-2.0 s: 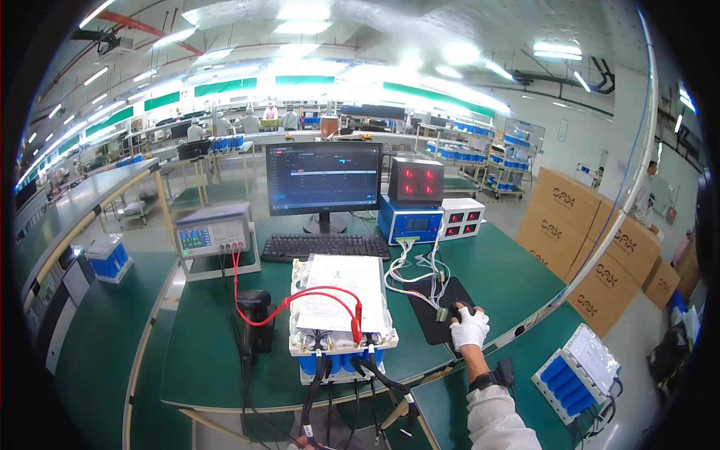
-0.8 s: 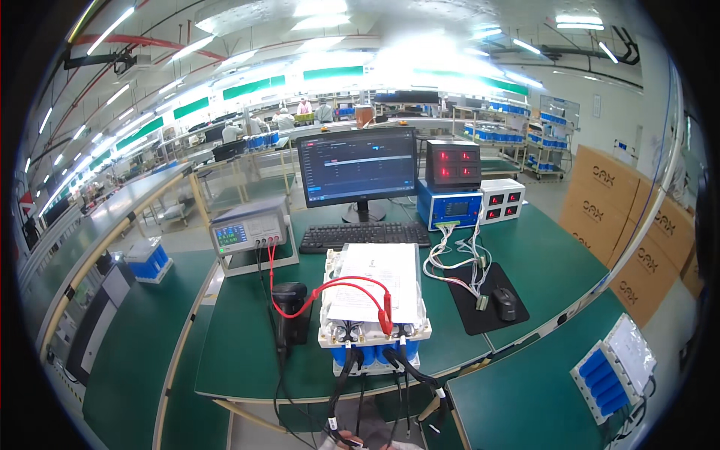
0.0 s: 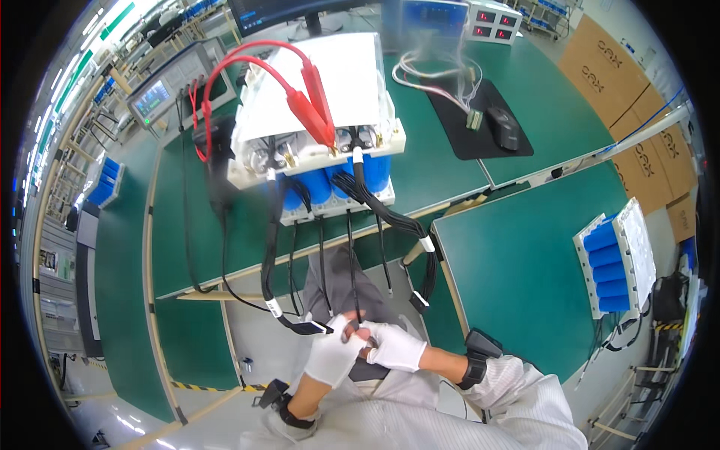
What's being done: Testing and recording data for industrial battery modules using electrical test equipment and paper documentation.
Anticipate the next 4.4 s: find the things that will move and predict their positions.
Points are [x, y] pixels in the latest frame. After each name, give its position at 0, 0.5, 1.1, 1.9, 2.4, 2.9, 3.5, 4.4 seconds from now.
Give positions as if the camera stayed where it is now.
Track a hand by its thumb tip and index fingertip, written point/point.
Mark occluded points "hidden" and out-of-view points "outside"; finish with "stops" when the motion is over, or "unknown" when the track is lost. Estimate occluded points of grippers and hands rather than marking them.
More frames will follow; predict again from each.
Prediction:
red test leads with alligator clips: [314, 112] [314, 112] [314, 112] [314, 112] [317, 126] [376, 109] [373, 99] [373, 99]
black test leads with clips: [315, 322] [251, 315] [251, 315] [251, 315] [251, 315] [251, 315] [251, 315] [279, 337]
left hand: [360, 333]/[362, 322] [342, 316]/[345, 313] [339, 311]/[340, 309] [358, 352]/[354, 340] [279, 93]/[302, 83] [345, 57]/[369, 82] [195, 265]/[173, 257] [281, 319]/[278, 308]
right hand: [364, 348]/[357, 336] [371, 341]/[354, 317] [364, 328]/[363, 327] [394, 285]/[399, 269] [391, 298]/[377, 300] [383, 297]/[371, 301] [382, 304]/[381, 319] [363, 326]/[367, 328]

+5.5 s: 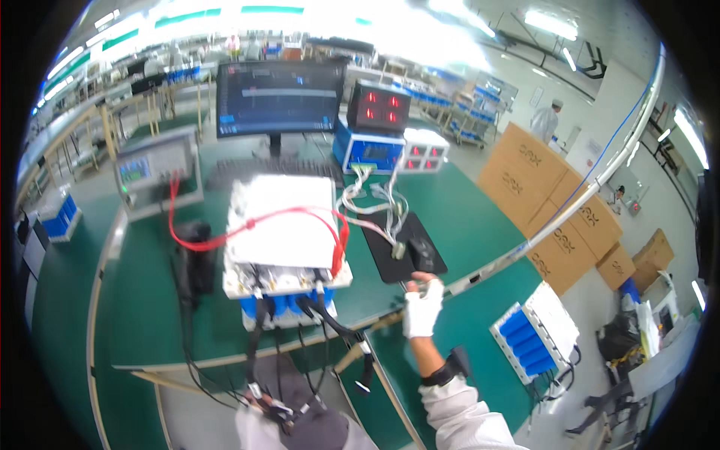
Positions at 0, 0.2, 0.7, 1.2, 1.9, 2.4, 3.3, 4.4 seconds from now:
left hand: [253, 397]/[254, 393] [271, 396]/[270, 390] [272, 396]/[269, 386] [272, 397]/[268, 390] [273, 400]/[271, 394] stops
right hand: [411, 286]/[417, 277] [427, 261]/[443, 246] [417, 262]/[427, 246] stops

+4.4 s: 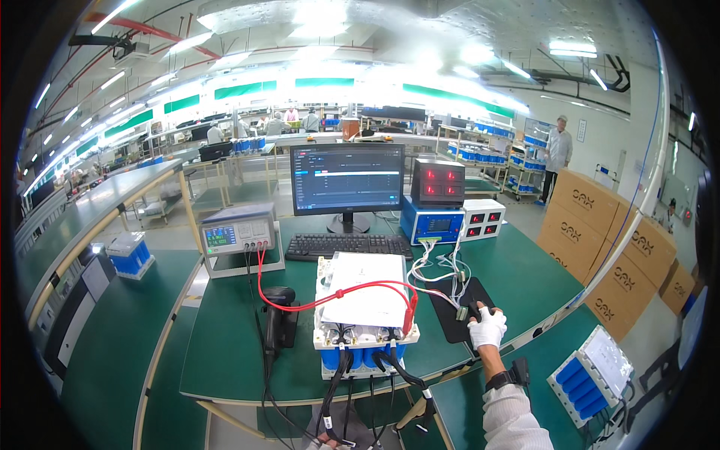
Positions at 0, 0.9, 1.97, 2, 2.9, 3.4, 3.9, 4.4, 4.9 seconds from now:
black test leads with clips: [315, 439] [315, 439] [319, 442] [319, 442] [290, 421] stops
left hand: [331, 442]/[329, 440] [331, 442]/[329, 440] [329, 443]/[329, 441] [328, 442]/[329, 441] [276, 449]/[259, 437] [355, 436]/[358, 435] [361, 437]/[359, 439] [369, 435]/[365, 436] outside

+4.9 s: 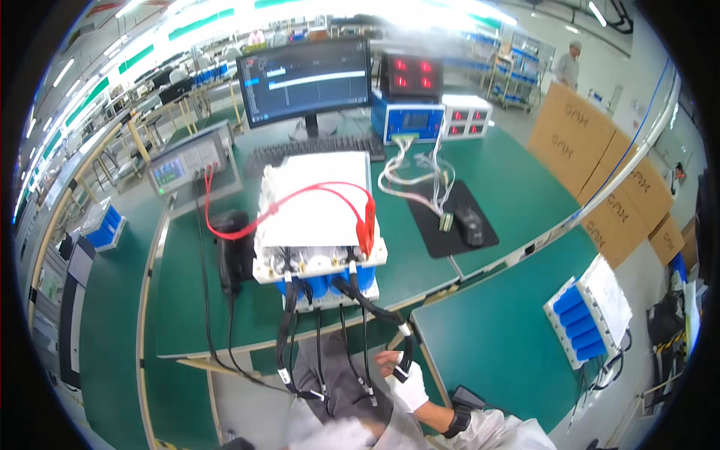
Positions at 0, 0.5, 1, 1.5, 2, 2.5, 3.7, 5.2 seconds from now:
paper record sheet in plastic sleeve: [316, 199] [316, 199] [316, 199] [316, 199] [316, 199] [328, 197] [462, 378] [451, 362]
red test leads with alligator clips: [366, 228] [369, 223] [188, 212] [230, 361] stops
pen: hidden hidden hidden hidden hidden hidden [518, 379] [500, 398]
left hand: [371, 442]/[376, 428] [367, 237]/[368, 201] [168, 183]/[185, 167] [148, 370]/[148, 371] [249, 275]/[239, 242] [337, 269]/[320, 223] [414, 322]/[413, 308] [429, 393]/[423, 391]
right hand: [382, 371]/[381, 363] [441, 228]/[440, 222] [362, 230]/[361, 207] [350, 196]/[346, 182] [371, 203]/[366, 202] [381, 179]/[384, 166] [501, 370]/[491, 367] [465, 388]/[475, 393]

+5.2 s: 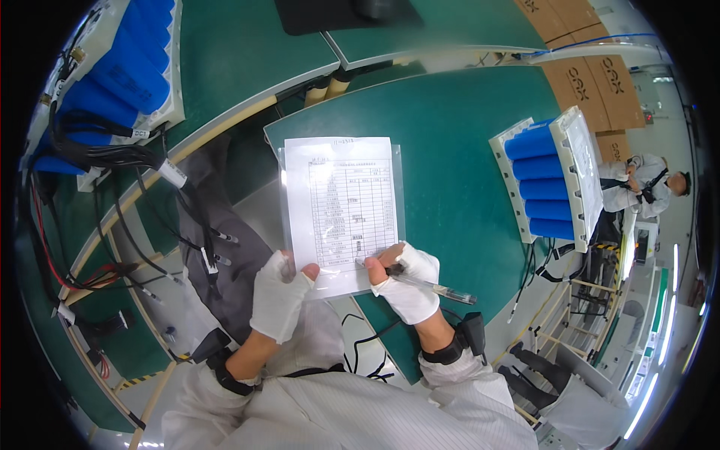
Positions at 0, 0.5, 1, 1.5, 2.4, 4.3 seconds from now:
blue and white battery module with black cables: [107, 84] [107, 84] [107, 84] [107, 84] [107, 84] [455, 261]
paper record sheet in plastic sleeve: [341, 216] [341, 216] [342, 228] [195, 430] hidden [477, 269]
pen: [422, 283] [423, 285] [462, 251] [437, 196] [232, 2] hidden
left hand: [315, 265]/[308, 259] [313, 267]/[307, 262] [333, 287]/[317, 276] [190, 408]/[173, 399] unknown
right hand: [366, 261]/[384, 269] [369, 259]/[386, 268] [437, 228]/[435, 245] [413, 178]/[403, 200] outside [501, 291]/[485, 285]

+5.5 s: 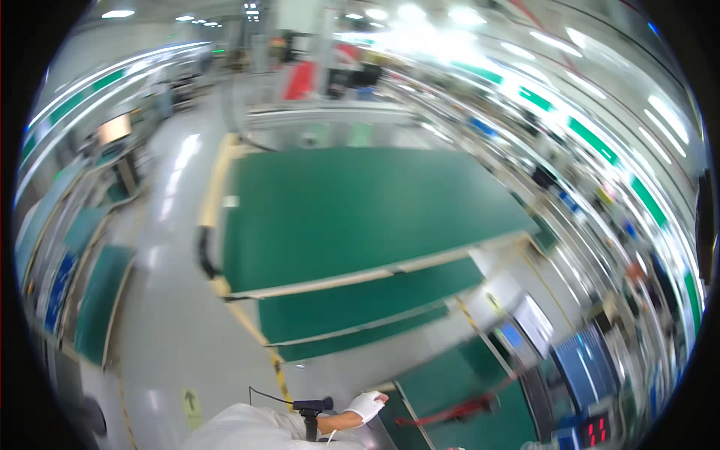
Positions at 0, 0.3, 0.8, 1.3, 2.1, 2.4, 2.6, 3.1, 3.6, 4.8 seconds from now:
blue and white battery module with paper sheet: hidden hidden hidden hidden hidden hidden hidden hidden [359, 318] [345, 340]
left hand: [382, 402]/[385, 398] [280, 317]/[277, 303] [280, 297]/[273, 290] [232, 289]/[231, 291] [191, 305]/[186, 310] [192, 303]/[189, 306] [200, 303]/[193, 304] [236, 292]/[235, 287] [252, 347]/[254, 342] [307, 329]/[303, 332]
right hand: outside [428, 380]/[429, 372] [414, 313]/[412, 313] [405, 282]/[403, 283] [403, 284]/[401, 284] [401, 287]/[400, 287] [397, 285]/[396, 285] [341, 312]/[339, 310] [328, 325]/[326, 324] [370, 331]/[373, 342]

